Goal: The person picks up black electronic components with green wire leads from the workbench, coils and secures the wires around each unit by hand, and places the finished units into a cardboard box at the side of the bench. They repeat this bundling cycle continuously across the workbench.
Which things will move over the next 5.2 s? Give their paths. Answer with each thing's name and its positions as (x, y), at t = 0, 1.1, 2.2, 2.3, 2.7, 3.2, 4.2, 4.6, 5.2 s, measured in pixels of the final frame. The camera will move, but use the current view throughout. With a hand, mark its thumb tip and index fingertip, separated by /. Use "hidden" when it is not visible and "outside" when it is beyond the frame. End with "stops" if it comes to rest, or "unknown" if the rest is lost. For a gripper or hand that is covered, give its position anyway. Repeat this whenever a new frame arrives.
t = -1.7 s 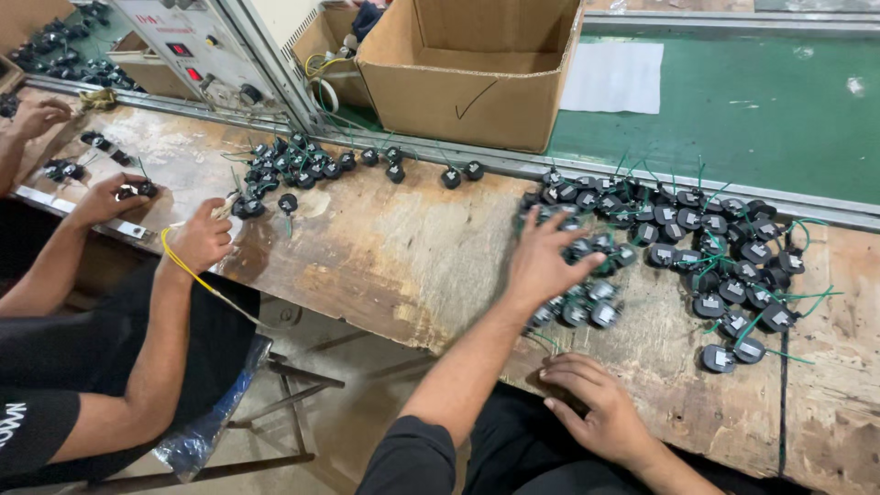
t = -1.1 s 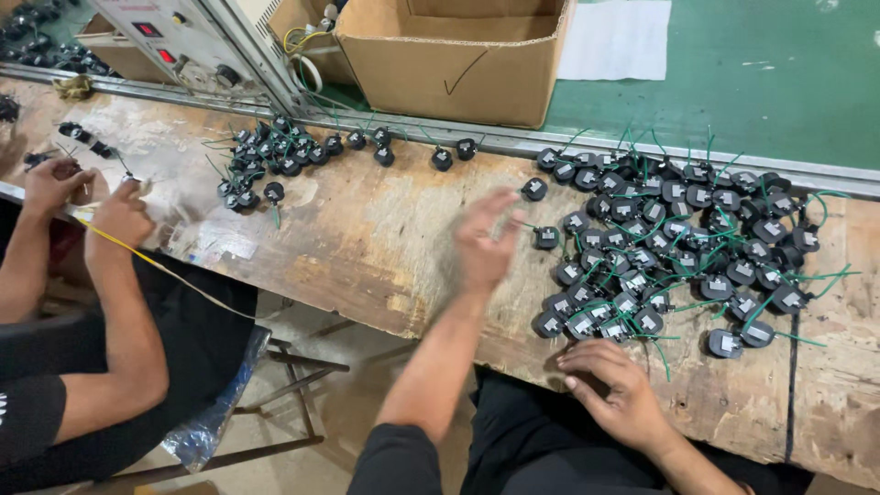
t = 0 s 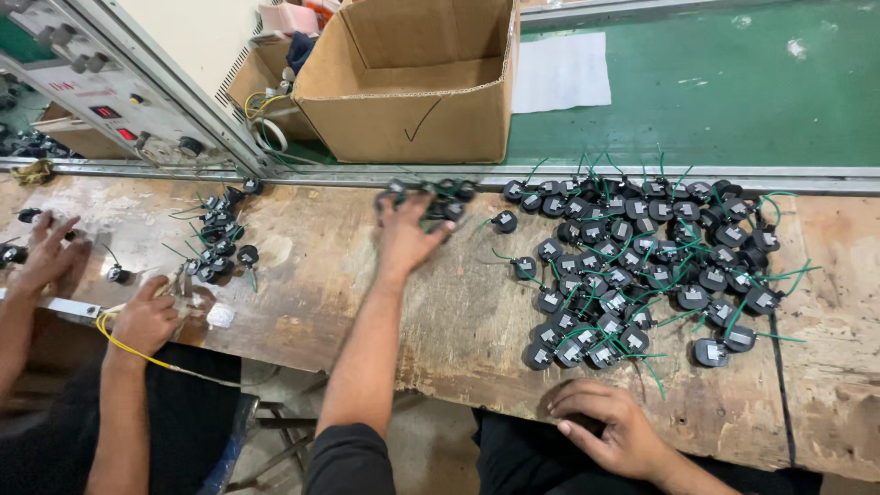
bunch of black wired components: (429, 201) (574, 234) hidden hidden hidden hidden hidden hidden hidden
black component with green wire: (536, 356) (582, 374) (633, 430) (627, 438) (636, 448) (635, 430) (638, 436) hidden hidden
black component with green wire: hidden hidden (638, 409) (638, 409) (638, 409) (609, 432) (319, 245) stops
black component with green wire: hidden hidden hidden hidden hidden (641, 404) (608, 402) (684, 470) (679, 473)
left hand: (459, 223)/(434, 186) (593, 419)/(609, 398) (679, 480)/(680, 470) (680, 479)/(663, 465) (622, 421)/(627, 404) (604, 412)/(605, 398) (622, 402)/(615, 377) (679, 449)/(679, 434) (660, 436)/(647, 424)
right hand: (562, 424)/(558, 418) (654, 473)/(642, 457) (665, 474)/(658, 425) (662, 476)/(664, 440) outside/(670, 465) (658, 480)/(649, 411) (668, 470)/(655, 443) (655, 486)/(659, 419) (661, 494)/(662, 453)

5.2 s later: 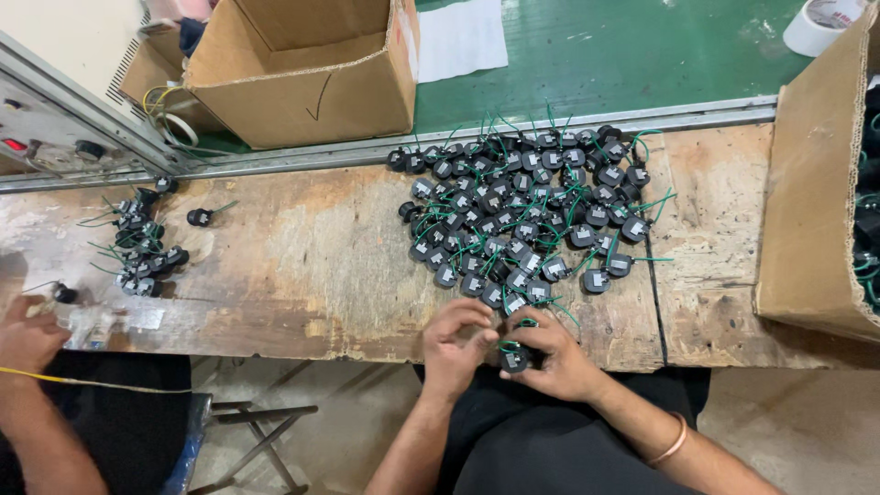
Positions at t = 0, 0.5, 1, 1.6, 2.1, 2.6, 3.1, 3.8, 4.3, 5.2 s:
black component with green wire: (513, 357) (544, 354) (543, 352) (545, 347) (560, 327) (547, 330) (559, 329) (568, 331) (559, 327) (569, 327)
black component with green wire: (445, 276) (445, 276) (418, 318) (520, 339) (538, 322) (525, 314) (535, 316) (546, 314) (545, 303) (556, 303)
black component with green wire: (472, 285) (472, 285) (472, 285) (472, 285) (484, 313) (497, 344) (516, 336) (517, 332) (524, 312) (526, 312)
black component with green wire: hidden (436, 262) (436, 262) (436, 262) (436, 262) (436, 262) (436, 262) (437, 269) (517, 332) (531, 338)
left hand: (498, 332)/(487, 324) (457, 305)/(438, 289) (445, 313)/(429, 290) (507, 339)/(499, 332) (486, 305)/(473, 267) (488, 334)/(481, 319) (507, 342)/(488, 339) (428, 275)/(423, 264) (505, 306)/(493, 282) (432, 260)/(424, 259)
right hand: (505, 378)/(504, 345) (511, 375)/(529, 352) (509, 369)/(521, 344) (514, 363)/(508, 329) (534, 341)/(517, 314) (527, 343)/(512, 309) (525, 344)/(514, 311) (533, 342)/(525, 303) (529, 341)/(529, 294) (552, 335)/(539, 287)

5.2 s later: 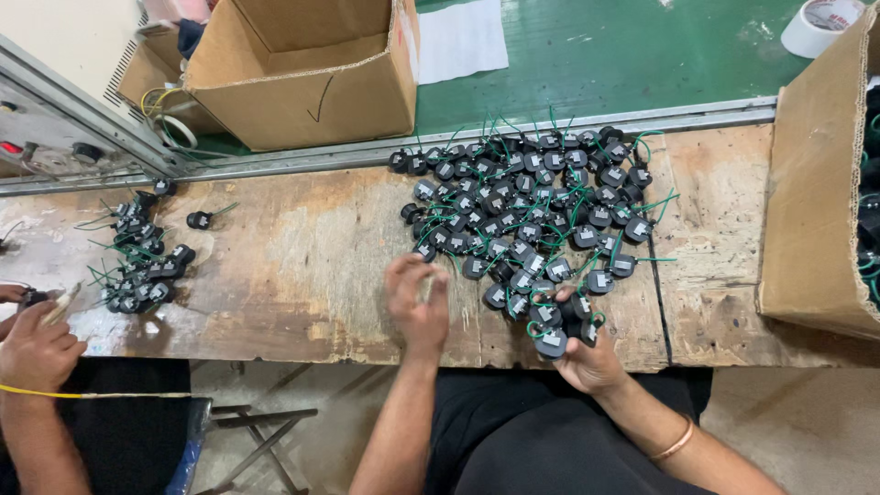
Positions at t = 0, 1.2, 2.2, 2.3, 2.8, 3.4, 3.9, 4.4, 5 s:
black component with green wire: (588, 331) (563, 331) (603, 366) (652, 372) hidden hidden hidden hidden hidden
black component with green wire: (577, 308) hidden (590, 340) (639, 342) hidden hidden hidden hidden hidden
black component with green wire: (425, 253) hidden (544, 378) (582, 377) hidden hidden hidden hidden hidden
black component with green wire: hidden hidden hidden hidden hidden (449, 278) (539, 337) (531, 356) (542, 347)
left hand: (448, 266)/(440, 264) (546, 319)/(557, 304) (488, 337)/(476, 323) (451, 314)/(440, 295) (462, 300)/(463, 261) (464, 269)/(459, 261) (520, 317)/(528, 312) (529, 334)/(508, 334) (429, 293)/(426, 281)
right hand: (572, 340)/(556, 291) (541, 347)/(528, 293) (569, 392)/(563, 318) (611, 395)/(608, 310) (860, 111)/outside (535, 372)/(525, 361) (525, 348)/(525, 301) (515, 367)/(520, 347) (518, 363)/(514, 326)

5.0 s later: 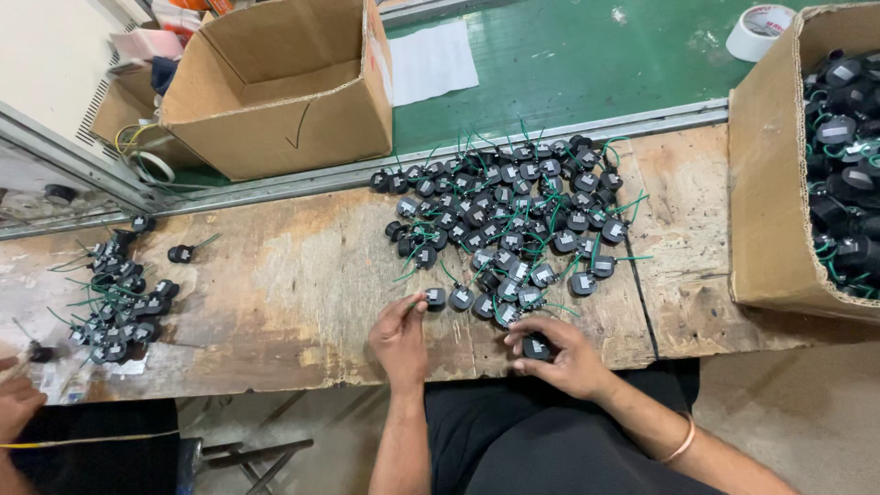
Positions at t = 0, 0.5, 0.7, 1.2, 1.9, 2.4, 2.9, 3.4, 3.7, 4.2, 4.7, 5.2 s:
black component with green wire: (435, 298) (525, 344) (522, 357) (550, 347) (545, 361) (548, 350) hidden hidden hidden hidden hidden hidden
black component with green wire: (461, 298) (461, 298) (461, 298) (459, 298) (528, 367) (565, 360) (562, 349) (572, 352) (561, 367) hidden hidden hidden
black component with green wire: hidden hidden (487, 278) (487, 278) (487, 278) (485, 284) (545, 330) (537, 346) (530, 368) hidden hidden hidden
black component with green wire: (484, 307) (484, 307) (484, 307) (484, 307) (484, 307) (484, 307) (484, 307) (484, 307) (484, 307) (487, 307) (486, 308) (549, 378)
left hand: (424, 305)/(420, 294) (516, 348)/(512, 337) (518, 345)/(493, 338) (462, 298)/(456, 283) (527, 353)/(504, 342) (477, 283)/(487, 271) (511, 329)/(512, 323) (524, 352)/(513, 337) (534, 349)/(507, 343) (501, 331)/(491, 293) (478, 309)/(484, 298) (545, 358)/(554, 347)
right hand: (516, 366)/(509, 330) (520, 369)/(516, 329) (515, 378)/(516, 341) (536, 365)/(528, 318) (518, 383)/(518, 352) (526, 371)/(535, 349) (527, 359)/(533, 311) (534, 367)/(539, 333) (526, 379)/(532, 348) (789, 207)/(818, 165) (807, 169)/(833, 117) (534, 398)/(523, 366)

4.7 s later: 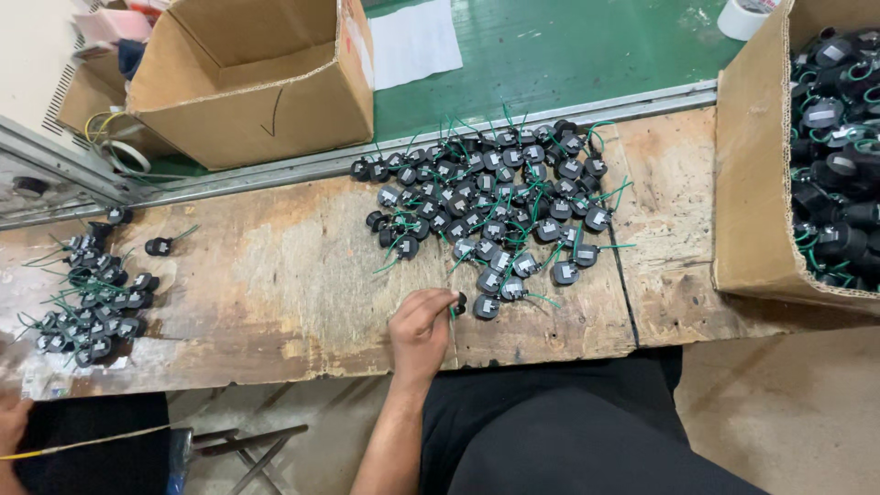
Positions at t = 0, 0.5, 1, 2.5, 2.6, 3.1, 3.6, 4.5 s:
black component with green wire: (458, 302) (520, 372) (505, 370) (533, 373) (535, 371) hidden hidden hidden
black component with green wire: (485, 307) (485, 307) (485, 307) (516, 372) (517, 370) (524, 380) (541, 341) (538, 364)
black component with green wire: (490, 281) (490, 281) (490, 281) (490, 281) (490, 281) (474, 295) (457, 309) (518, 371)
left hand: (450, 304)/(455, 293) (514, 353)/(522, 343) (508, 358)/(484, 351) (510, 361)/(496, 349) (511, 352)/(498, 345) (481, 311)/(474, 301) (462, 314)/(463, 297) (518, 360)/(498, 347)
right hand: (777, 160)/(804, 106) (507, 391)/(497, 359) (497, 386)/(500, 353) (501, 391)/(513, 362) (503, 388)/(512, 360) (507, 386)/(493, 372) (518, 360)/(513, 327) (503, 383)/(511, 351)

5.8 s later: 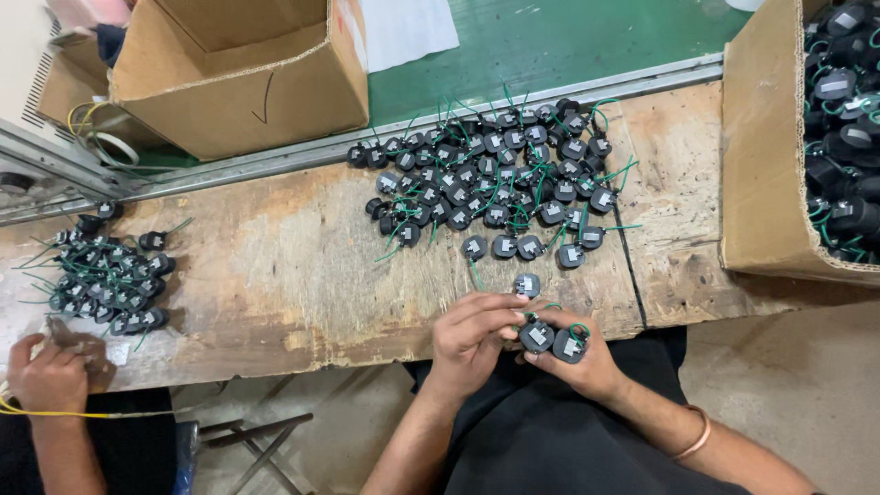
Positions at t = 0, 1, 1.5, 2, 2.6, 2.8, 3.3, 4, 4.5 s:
black component with green wire: (571, 345) (590, 352) (587, 332) (591, 345) (623, 323) (621, 315) (617, 314) (607, 312) (594, 322)
black component with green wire: (527, 286) (527, 286) (527, 286) (527, 286) (527, 286) (530, 283) (507, 296) (467, 316) (540, 322)
black component with green wire: (536, 336) (557, 341) (562, 315) (571, 325) (607, 300) (605, 295) (600, 295) (593, 292) (579, 299)
black component with green wire: (474, 247) (474, 248) (531, 350) (538, 334) (573, 314) (573, 305) (570, 307) (563, 291) (542, 300)
left hand: (519, 322)/(519, 313) (457, 272)/(471, 255) (510, 328)/(505, 323) (529, 346)/(518, 333) (505, 321)/(495, 295) (511, 293)/(512, 281) (525, 324)/(533, 287) (467, 295)/(466, 286) (504, 317)/(505, 302)
right hand: (532, 358)/(528, 325) (545, 363)/(534, 330) (557, 342)/(549, 303) (547, 353)/(550, 321) (594, 325)/(588, 291) (599, 315)/(591, 285) (595, 314)/(584, 284) (585, 311)/(577, 277) (555, 335)/(559, 288)

